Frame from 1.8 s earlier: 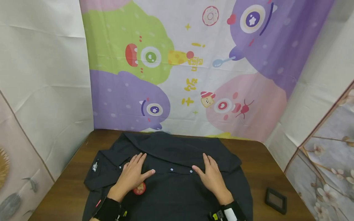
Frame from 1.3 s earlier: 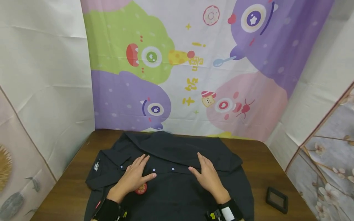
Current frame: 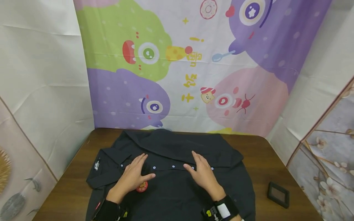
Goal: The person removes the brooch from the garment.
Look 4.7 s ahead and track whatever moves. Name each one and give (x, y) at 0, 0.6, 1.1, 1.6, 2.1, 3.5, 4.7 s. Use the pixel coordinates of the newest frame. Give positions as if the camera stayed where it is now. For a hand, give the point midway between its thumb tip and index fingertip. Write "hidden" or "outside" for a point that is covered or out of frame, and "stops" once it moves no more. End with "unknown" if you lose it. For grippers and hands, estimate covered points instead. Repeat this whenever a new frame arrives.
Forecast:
right hand: (186, 155) (183, 156) (181, 156) (179, 157) (177, 158) (170, 162) (168, 163)

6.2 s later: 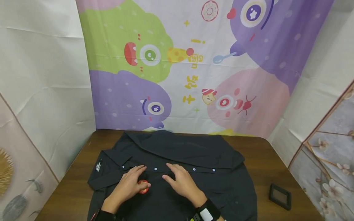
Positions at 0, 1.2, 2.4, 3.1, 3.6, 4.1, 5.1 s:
left hand: (149, 172) (147, 174) (146, 175) (146, 177) (146, 178) (144, 180) (144, 182)
right hand: (164, 166) (160, 168) (155, 171) (154, 172) (152, 174) (150, 174) (147, 176)

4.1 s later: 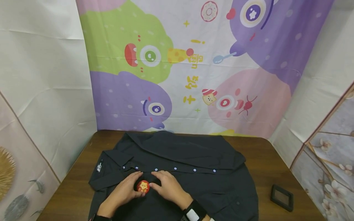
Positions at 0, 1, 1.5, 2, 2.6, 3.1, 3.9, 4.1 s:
right hand: (150, 175) (147, 177) (145, 178) (144, 180) (141, 182) (140, 181) (141, 184) (142, 184)

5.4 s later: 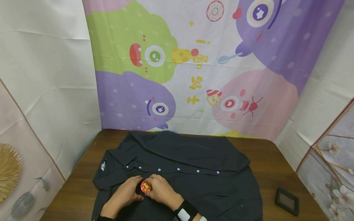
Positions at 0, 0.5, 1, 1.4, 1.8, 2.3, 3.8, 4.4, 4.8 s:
round red brooch with yellow design: (147, 187) (147, 187) (149, 187) (150, 187) (152, 187) (152, 186) (155, 183) (156, 182) (157, 181)
left hand: (143, 185) (143, 186) (143, 186) (143, 186) (145, 186) (146, 185) (148, 181) (150, 181) (151, 181)
right hand: (145, 184) (146, 184) (147, 184) (148, 184) (150, 184) (150, 183) (153, 181) (154, 180) (156, 179)

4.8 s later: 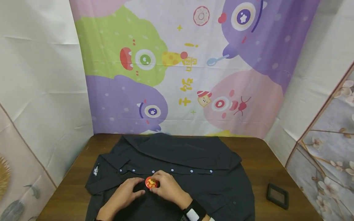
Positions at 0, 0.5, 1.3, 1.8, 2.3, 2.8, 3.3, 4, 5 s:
round red brooch with yellow design: (151, 183) (151, 182) (152, 180) (152, 180) (152, 178) (152, 176) (153, 176) (154, 174) (155, 173)
left hand: (145, 183) (146, 182) (147, 180) (146, 177) (147, 176) (147, 174) (148, 172) (149, 171) (151, 169)
right hand: (150, 180) (150, 180) (151, 178) (150, 177) (150, 176) (150, 175) (151, 174) stops

